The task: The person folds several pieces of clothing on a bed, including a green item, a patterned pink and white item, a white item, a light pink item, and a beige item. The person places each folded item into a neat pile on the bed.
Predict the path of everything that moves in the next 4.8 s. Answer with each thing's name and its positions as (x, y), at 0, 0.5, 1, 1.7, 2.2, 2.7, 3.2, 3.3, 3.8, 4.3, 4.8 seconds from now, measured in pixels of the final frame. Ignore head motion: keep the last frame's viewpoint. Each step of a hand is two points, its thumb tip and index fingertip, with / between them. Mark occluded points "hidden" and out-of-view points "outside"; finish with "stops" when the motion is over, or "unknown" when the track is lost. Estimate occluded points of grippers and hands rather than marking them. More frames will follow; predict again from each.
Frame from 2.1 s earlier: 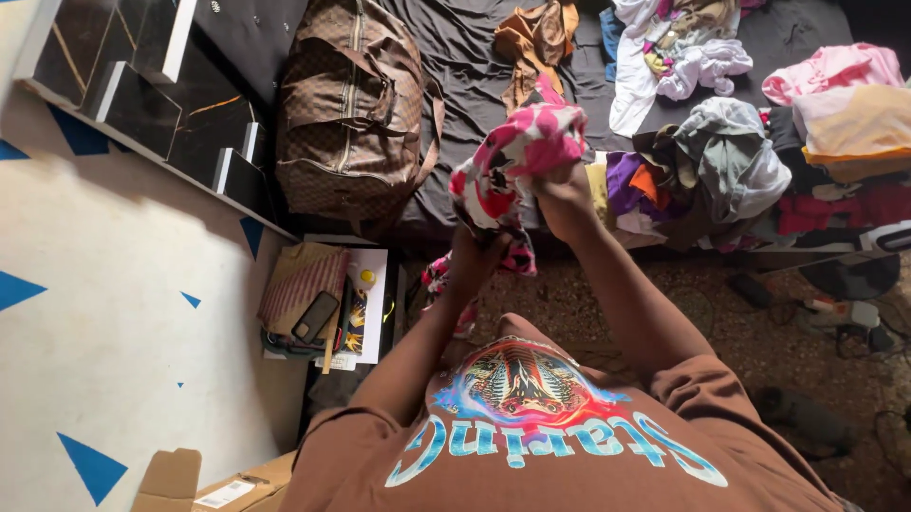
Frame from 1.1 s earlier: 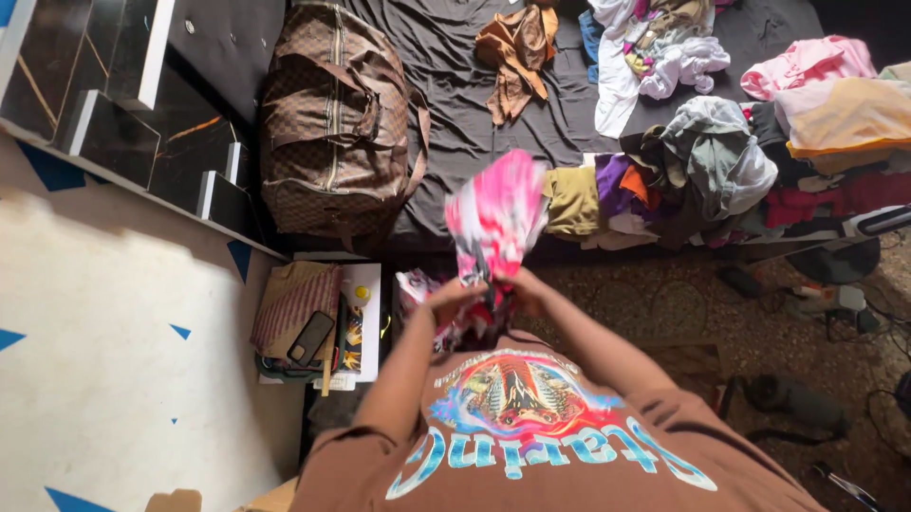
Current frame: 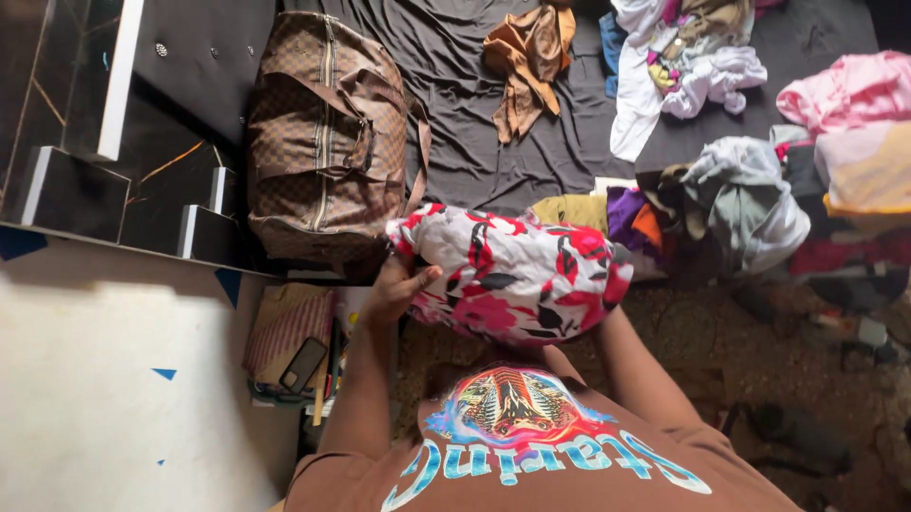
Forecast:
pink and white floral garment: (512, 273) (502, 158) (495, 114) (483, 103) (507, 83) (519, 39) (505, 43) (506, 59) (503, 155) (481, 153) (476, 162)
left hand: (431, 260)/(436, 232) (394, 113)/(369, 125) (395, 102)/(379, 81) (364, 73)/(379, 55) (488, 47)/(493, 49) (494, 31)/outside outside outside (486, 132)/(495, 138) (458, 148)/(469, 156) (457, 180)/(469, 193)
right hand: (553, 254)/(542, 239) (602, 133)/(584, 127) (614, 97)/(618, 49) (646, 80)/(627, 87) (537, 64)/(534, 61) (573, 24)/outside (588, 22)/(547, 39) (587, 29)/(547, 45) (573, 78)/(539, 88) (580, 111)/(551, 110) (533, 160)/(522, 142)

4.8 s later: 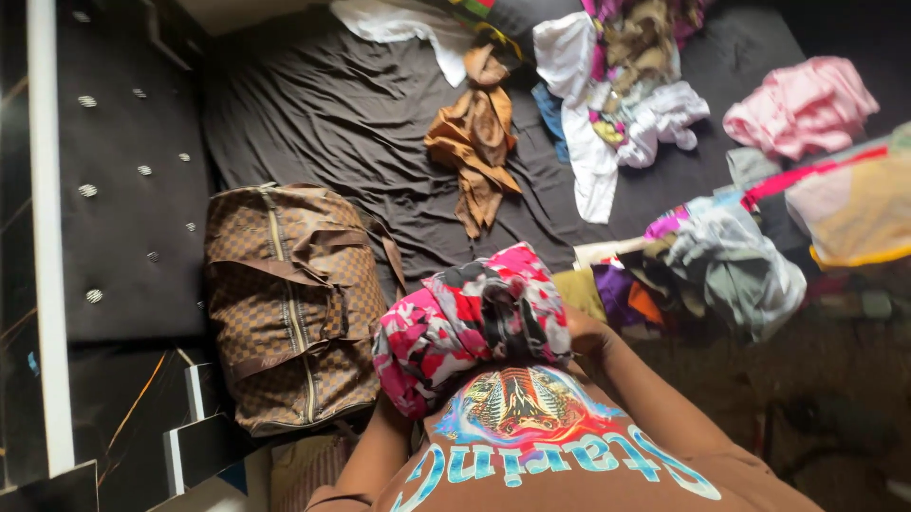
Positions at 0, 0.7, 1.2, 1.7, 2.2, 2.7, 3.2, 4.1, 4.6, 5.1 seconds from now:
pink and white floral garment: (473, 324) (567, 306) (583, 288) (587, 286) (574, 288) (575, 286) (584, 290) stops
white shirt: (581, 117) (581, 117) (581, 117) (581, 117) (581, 117) (581, 117) (576, 114) (584, 84) (600, 65) (575, 170)
left hand: (463, 361)/(480, 367) (531, 302)/(548, 309) (576, 319)/(554, 299) (588, 336)/(571, 322) (554, 326)/(539, 314) (566, 253)/(559, 239) (578, 206)/(569, 196) (571, 177)/(575, 178) (586, 155)/(594, 146) (546, 220)/(564, 216)
right hand: (540, 333)/(517, 300) (617, 308)/(600, 289) (618, 318)/(615, 285) (625, 335)/(612, 304) (587, 331)/(580, 306) (566, 254)/(563, 238) (593, 211)/(588, 200) (575, 182)/(571, 186) (598, 167)/(589, 168) (584, 164)/(572, 156)

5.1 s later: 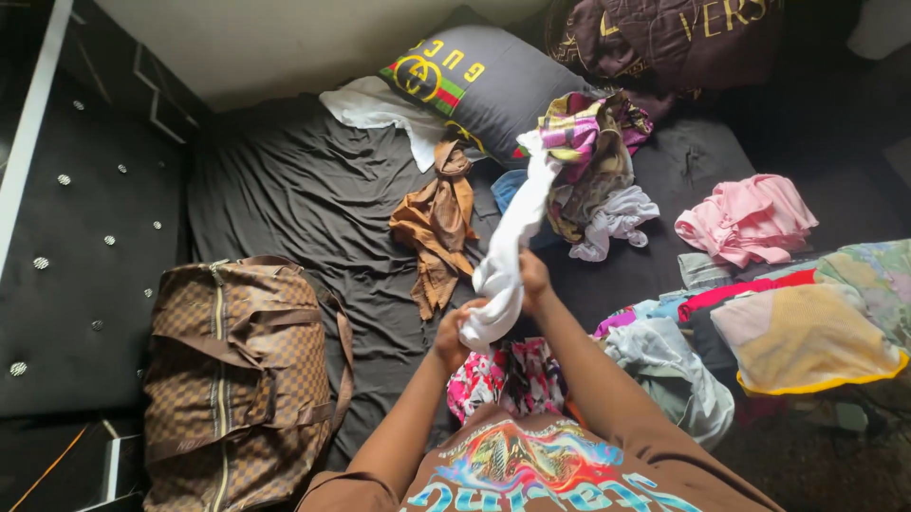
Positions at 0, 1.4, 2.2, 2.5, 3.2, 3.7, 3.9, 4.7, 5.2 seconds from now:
white shirt: (507, 256) (421, 370) (445, 459) (451, 507) outside outside outside outside outside
left hand: (467, 308)/(488, 303) (370, 383)/(402, 367) outside outside outside outside outside outside outside
right hand: (514, 251)/(504, 242) (473, 385)/(431, 380) outside/(531, 471) outside outside outside outside outside outside

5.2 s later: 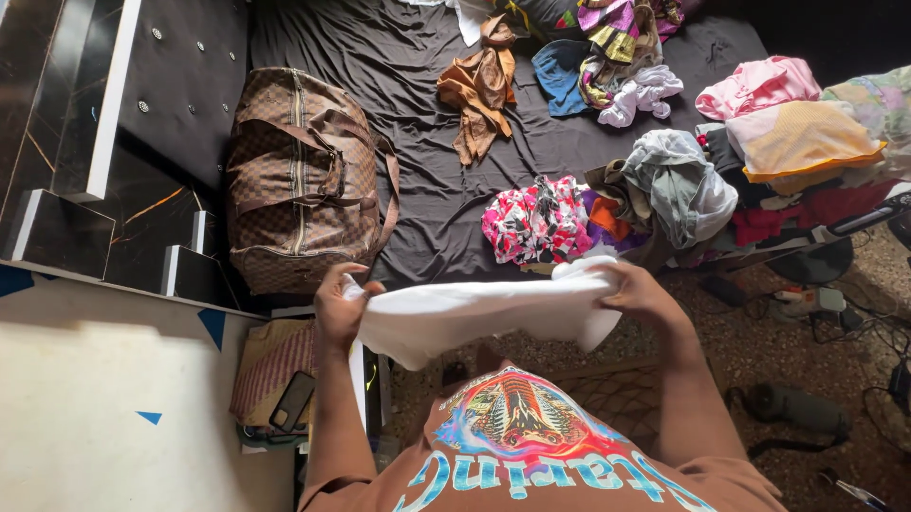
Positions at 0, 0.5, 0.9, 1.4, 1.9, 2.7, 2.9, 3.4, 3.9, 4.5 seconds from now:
white shirt: (484, 310) (494, 281) (492, 290) (480, 219) (477, 273) (476, 276) (478, 272) (476, 289) (496, 270) (505, 274)
left hand: (370, 283)/(351, 268) (340, 294)/(352, 286) (357, 240)/(375, 242) (479, 248)/(484, 233) (477, 258)/(491, 252) (463, 258)/(476, 245) (460, 268)/(480, 252) (425, 264)/(437, 245) (441, 275)/(439, 252) (447, 271)/(457, 266)
right hand: (596, 299)/(591, 268) (644, 265)/(643, 257) (612, 218)/(597, 224) (488, 259)/(480, 240) (488, 270)/(485, 256) (503, 278)/(490, 263) (517, 256)/(515, 221) (550, 243)/(545, 234) (572, 235)/(566, 229) (550, 284)/(537, 277)

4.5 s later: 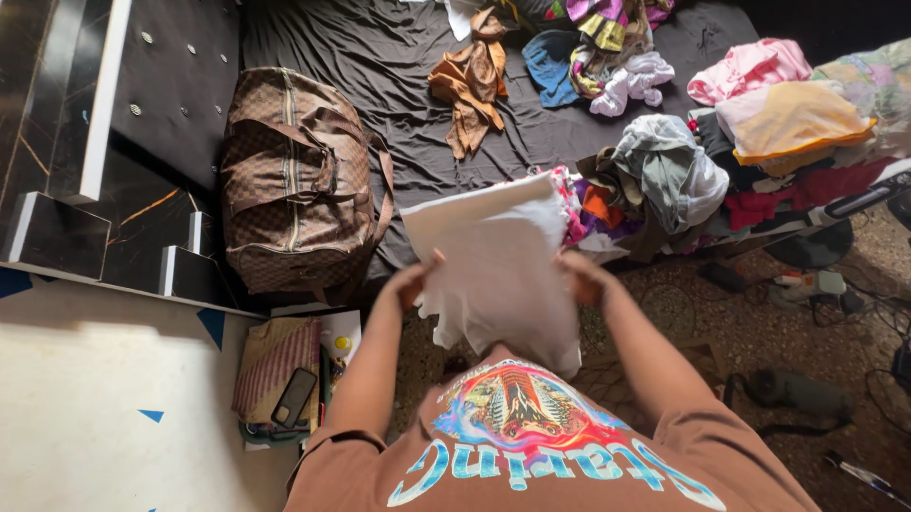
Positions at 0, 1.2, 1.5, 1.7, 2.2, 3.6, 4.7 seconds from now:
white shirt: (495, 267) (501, 289) (495, 288) (490, 277) (482, 284) (521, 242) (515, 263)
left hand: (438, 266)/(448, 261) (434, 282)/(425, 264) (430, 266)/(426, 263) (435, 261)/(432, 257) (446, 262)/(462, 247) (509, 210)/(501, 195) (527, 225)/(517, 220)
right hand: (540, 275)/(527, 269) (555, 265)/(549, 258) (543, 254)/(539, 250) (524, 255)/(522, 249) (500, 274)/(490, 260) (552, 194)/(566, 177) (557, 229)/(559, 228)

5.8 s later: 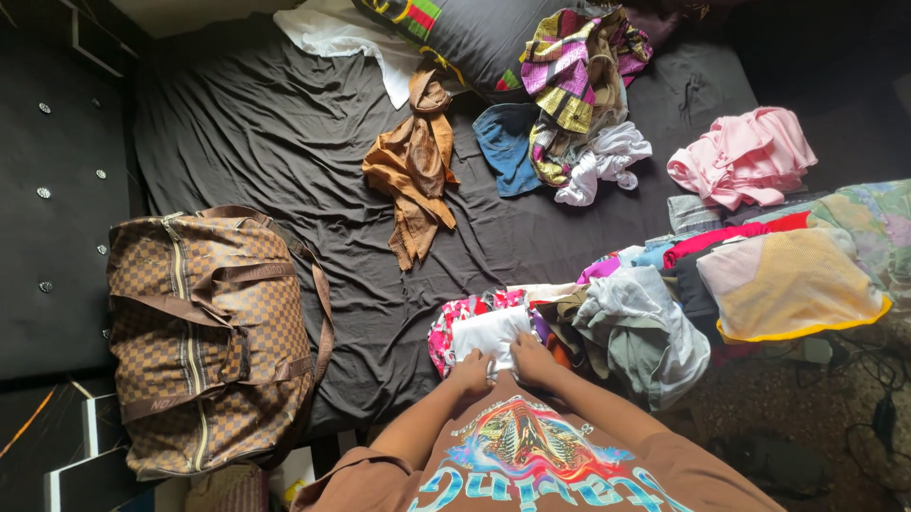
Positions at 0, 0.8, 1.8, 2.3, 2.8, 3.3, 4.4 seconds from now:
white shirt: (491, 337) (528, 323) stops
small pale lilac-white garment: (604, 161) (604, 161) (624, 129) (621, 138) (587, 195) (542, 214) (506, 269)
left hand: (496, 387)/(492, 357) (514, 288)/(514, 280) (594, 180)/(587, 161) (584, 166)/(586, 168) (574, 158)/(570, 166) (538, 183)/(546, 181) (503, 245)/(496, 243)
right hand: (511, 369)/(514, 353) (540, 283)/(536, 265) (601, 177)/(586, 157) (602, 170)/(591, 161) (601, 172)/(588, 163) (567, 203)/(564, 173) (510, 230)/(512, 228)

